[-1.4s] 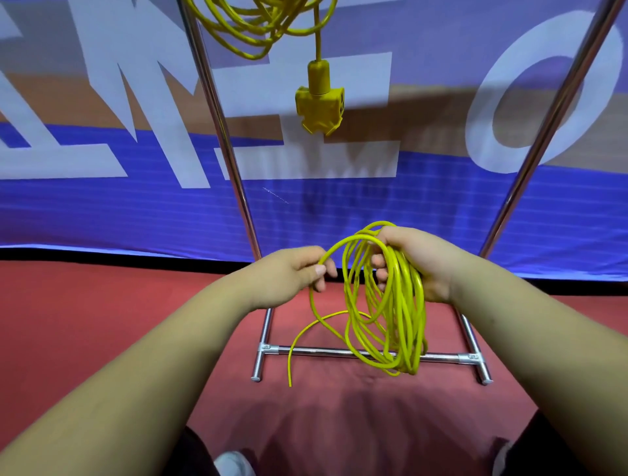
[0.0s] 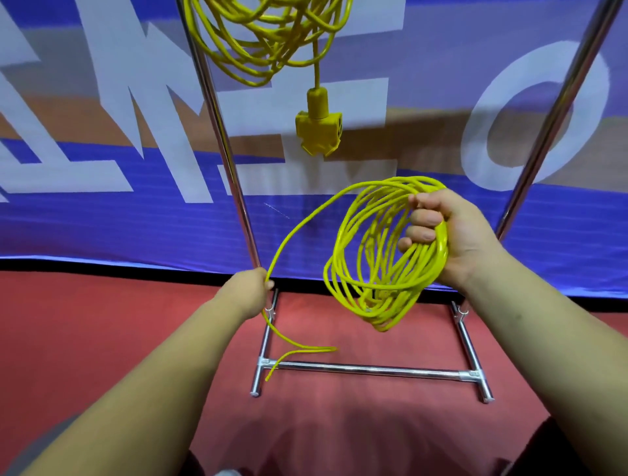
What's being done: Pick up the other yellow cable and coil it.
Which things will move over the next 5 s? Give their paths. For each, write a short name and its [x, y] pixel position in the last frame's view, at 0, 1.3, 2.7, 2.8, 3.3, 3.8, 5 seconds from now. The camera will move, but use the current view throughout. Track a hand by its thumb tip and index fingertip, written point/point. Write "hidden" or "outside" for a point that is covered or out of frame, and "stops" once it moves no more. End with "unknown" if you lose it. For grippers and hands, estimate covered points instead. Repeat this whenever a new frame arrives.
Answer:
yellow coiled cable: [385, 253] [368, 320] [364, 293] [364, 278] [381, 273] [398, 279] [360, 314]
left hand: [269, 281]/[262, 289] [303, 286]/[294, 291] [263, 261]/[263, 261] [252, 274]/[250, 278] [293, 291]/[288, 279] [283, 278]/[268, 265] [350, 275]/[344, 286]
right hand: [415, 200]/[413, 201] [359, 276]/[359, 285] [360, 239]/[365, 246] [371, 225]/[372, 232] [390, 205]/[397, 214] [415, 209]/[415, 213] [329, 255]/[331, 269]

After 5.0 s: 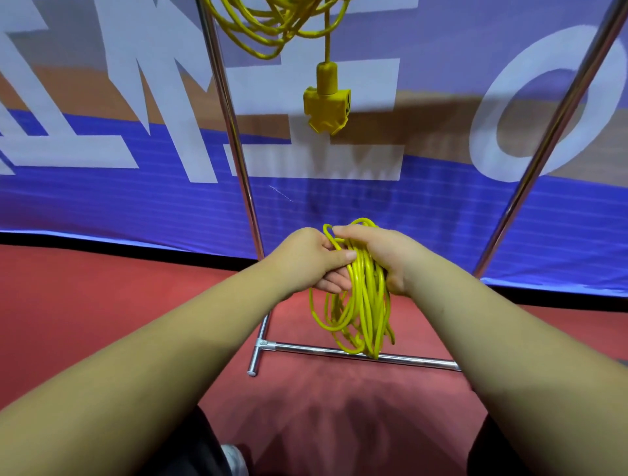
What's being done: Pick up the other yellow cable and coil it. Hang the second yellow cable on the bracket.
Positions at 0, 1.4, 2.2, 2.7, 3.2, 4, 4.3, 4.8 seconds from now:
yellow coiled cable: [359, 292] [368, 283] [550, 15] outside outside outside stops
left hand: [352, 254]/[345, 265] [348, 231]/[350, 224] outside outside outside outside outside outside
right hand: [331, 233]/[332, 248] [388, 249]/[393, 227] outside outside outside outside outside outside

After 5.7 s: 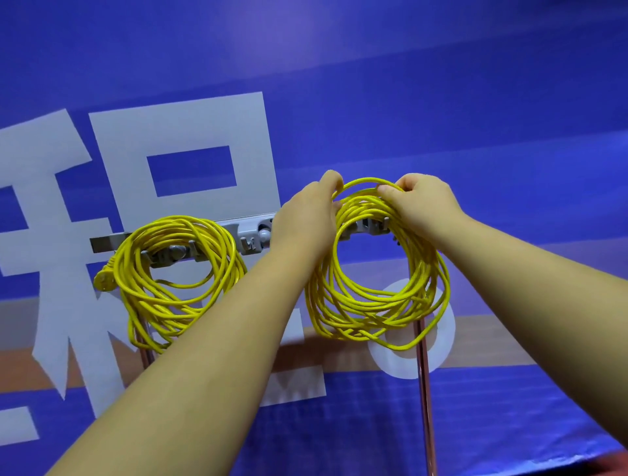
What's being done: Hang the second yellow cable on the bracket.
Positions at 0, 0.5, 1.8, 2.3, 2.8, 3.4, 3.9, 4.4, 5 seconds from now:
left hand: [338, 197]/[335, 185] [357, 238]/[348, 229] [333, 232]/[333, 219] [339, 239]/[332, 212] [339, 249]/[326, 220] [320, 263]/[303, 242] [356, 416]/[358, 407] [367, 385]/[374, 382] [353, 327]/[363, 345]
right hand: [381, 186]/[393, 204] [389, 183]/[393, 209] [342, 214]/[375, 204] [355, 212]/[377, 196] [376, 225]/[390, 201] [412, 264]/[435, 245] [419, 360]/[429, 384] [441, 430]/[424, 428] [469, 282]/[459, 273]

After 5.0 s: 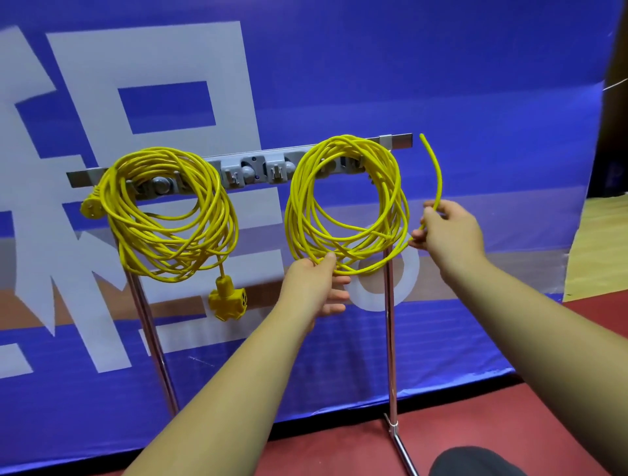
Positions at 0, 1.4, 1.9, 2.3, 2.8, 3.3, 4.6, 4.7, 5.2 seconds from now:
left hand: [330, 252]/[338, 268] [322, 189]/[307, 190] [314, 189]/[308, 207] [312, 185]/[315, 194] [313, 192]/[313, 197] [308, 178]/[303, 168] [333, 155]/[338, 124] [333, 157]/[331, 118] [332, 161]/[333, 126]
right hand: [431, 213]/[424, 207] [388, 142]/[374, 148] [407, 191]/[406, 208] [356, 271]/[364, 302] [440, 216]/[434, 216] [407, 160]/[401, 173] [390, 146]/[391, 138] [388, 145]/[392, 134] [378, 143]/[376, 142]

